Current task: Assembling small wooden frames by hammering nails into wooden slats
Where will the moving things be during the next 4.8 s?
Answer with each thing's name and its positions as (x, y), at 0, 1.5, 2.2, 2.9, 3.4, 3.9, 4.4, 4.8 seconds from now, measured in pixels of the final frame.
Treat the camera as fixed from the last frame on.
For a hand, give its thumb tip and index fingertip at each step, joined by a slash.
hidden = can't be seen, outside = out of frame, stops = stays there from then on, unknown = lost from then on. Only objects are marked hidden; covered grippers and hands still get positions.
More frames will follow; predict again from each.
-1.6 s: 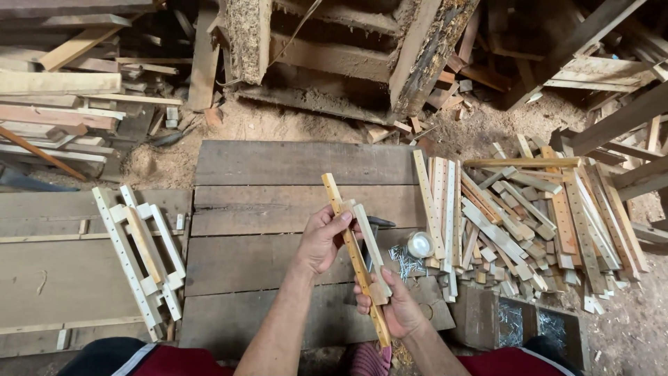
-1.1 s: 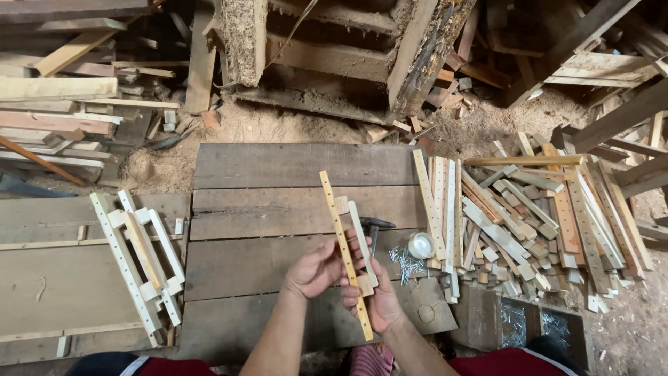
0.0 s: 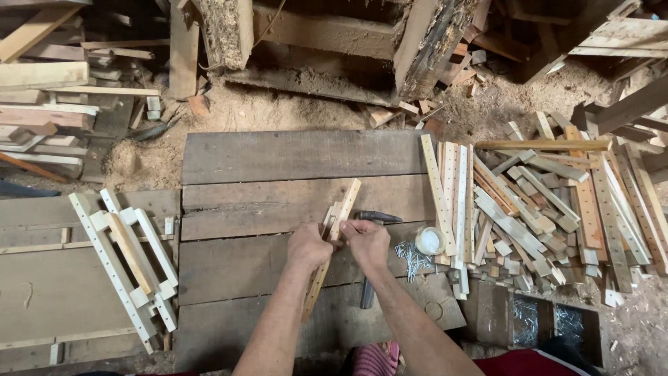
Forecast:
perforated wooden slat frame: (332, 245) (315, 244) stops
dark hammer: (372, 256) (372, 256) (372, 256) (372, 256) (372, 256) (372, 256) (372, 256) (396, 246)
left hand: (336, 248)/(332, 247) (327, 220)/(330, 204) (327, 219)/(331, 204) (327, 221)/(332, 205) (331, 221)/(332, 204) (341, 217)/(342, 215) (330, 212)/(333, 210) (329, 217)/(332, 211)
right hand: (341, 226)/(346, 223) (402, 255)/(403, 255) (396, 241)/(394, 251) (404, 259)/(403, 257) (391, 241)/(390, 235) (350, 211)/(346, 214) (360, 257)/(383, 254) (378, 247)/(375, 259)

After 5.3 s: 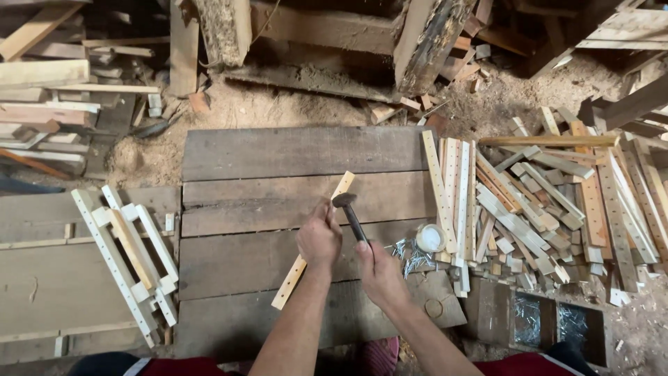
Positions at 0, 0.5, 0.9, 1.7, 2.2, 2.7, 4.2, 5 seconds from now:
perforated wooden slat frame: (313, 240) (313, 240) (314, 241) (314, 242) (310, 231) (309, 225) (298, 238) (297, 238)
dark hammer: (358, 232) (360, 230) (363, 231) (356, 221) (375, 238) stops
left hand: (329, 210)/(332, 210) (330, 207)/(333, 212) (325, 211)/(323, 199) (325, 211)/(325, 206) (314, 213)/(312, 218) (339, 249)/(350, 233) (331, 228)/(326, 212) (333, 222)/(330, 213)
right hand: (364, 246)/(357, 252) (362, 247)/(357, 254) (364, 248)/(359, 259) (360, 229)/(362, 248) (374, 246)/(378, 246) (371, 233)/(366, 244) (401, 250)/(401, 239) (359, 228)/(356, 220)

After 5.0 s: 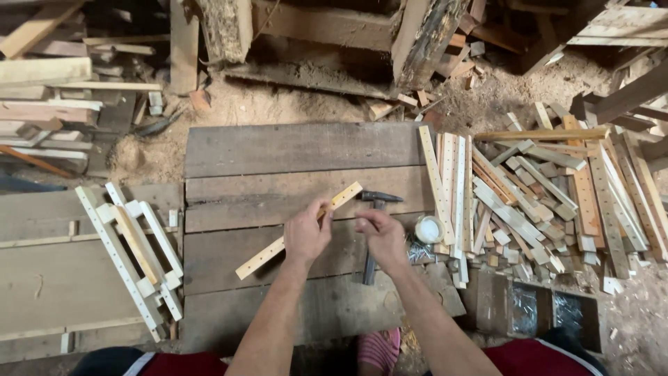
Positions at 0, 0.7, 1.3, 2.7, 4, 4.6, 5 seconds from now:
perforated wooden slat frame: (299, 231) (299, 230) (298, 233) (300, 231) (299, 231) (160, 240) (60, 287)
dark hammer: (375, 232) (375, 232) (369, 224) (351, 229) (359, 225) (355, 247) (355, 247)
left hand: (334, 215)/(330, 206) (325, 208)/(330, 206) (327, 212)/(330, 207) (321, 209)/(319, 207) (323, 216)/(322, 206) (171, 257)/(170, 254) (80, 300)/(82, 293)
right hand: (359, 221)/(355, 213) (362, 237)/(382, 231) (375, 238)/(362, 240) (353, 242)/(355, 255) (363, 239)/(361, 251) (207, 282)/(198, 263) (117, 325)/(101, 308)

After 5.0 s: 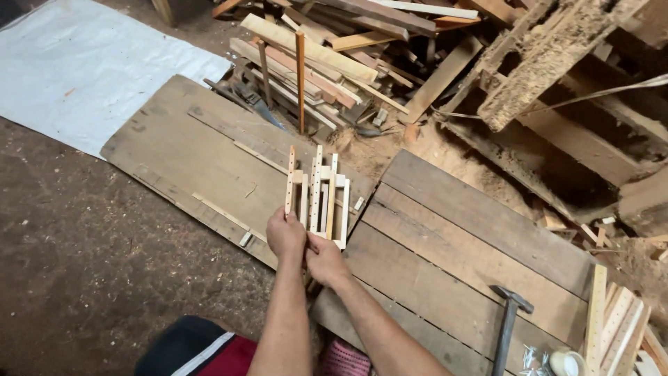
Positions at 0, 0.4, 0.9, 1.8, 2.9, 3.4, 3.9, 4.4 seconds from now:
perforated wooden slat frame: (293, 198) (306, 203) (333, 215) stops
short pale wooden slat: hidden hidden hidden hidden outside (551, 321) (464, 310) (452, 308)
left hand: (289, 214)/(289, 209) (314, 206)/(299, 198) (487, 288)/(485, 277) outside outside (568, 330)/(558, 333) (480, 322)/(471, 310) (482, 319)/(483, 302)
right hand: (303, 249)/(298, 230) (329, 257)/(323, 245) (512, 317)/(511, 309) outside outside outside outside (518, 365)/(515, 363)

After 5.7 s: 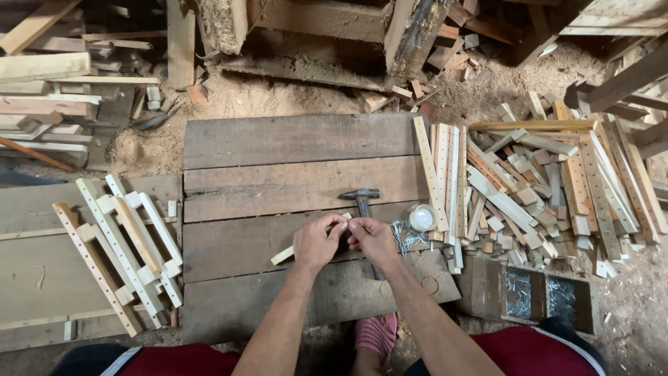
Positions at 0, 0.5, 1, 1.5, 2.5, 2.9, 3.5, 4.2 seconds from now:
dark hammer: (366, 221) (368, 221) (377, 226) (365, 236) (365, 232) (369, 231) (368, 225) (367, 237)
left hand: (342, 226)/(344, 223) (337, 220)/(341, 218) (338, 222)/(340, 217) (340, 220)/(340, 214) (331, 223)/(332, 213) (332, 219)/(332, 212) (338, 222)/(334, 212) (335, 229)/(330, 220)
right hand: (352, 223)/(349, 223) (363, 237)/(377, 238) (380, 244)/(372, 245) (369, 252)/(366, 250) (368, 251)/(365, 247) (371, 250)/(367, 246) (373, 233)/(357, 240) (398, 236)/(398, 234)

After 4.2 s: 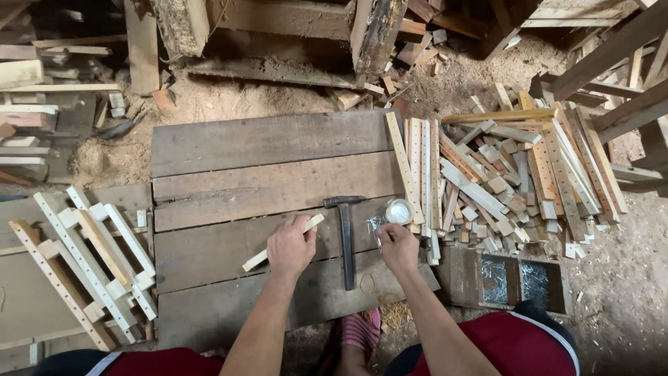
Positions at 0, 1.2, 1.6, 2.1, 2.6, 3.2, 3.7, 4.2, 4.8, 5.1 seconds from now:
short pale wooden slat: (283, 242) (284, 242) (284, 244) (283, 243) (283, 244) (283, 244) (283, 244) (284, 241) (298, 228) (278, 216)
left hand: (314, 229)/(309, 220) (311, 221)/(316, 220) (310, 226)/(314, 221) (316, 222)/(313, 220) (311, 225)/(316, 218) (309, 229)/(307, 216) (308, 230)/(309, 214) (309, 229)/(307, 214) (282, 206)/(278, 211) (300, 241)/(292, 225)
right hand: (378, 233)/(378, 231) (337, 235)/(348, 232) (349, 233)/(351, 251) (344, 255)/(345, 260) (344, 257)/(343, 260) (339, 252)/(345, 262) (342, 257)/(350, 258) (346, 245)/(350, 253) (331, 251)/(327, 252) (336, 247)/(331, 247)

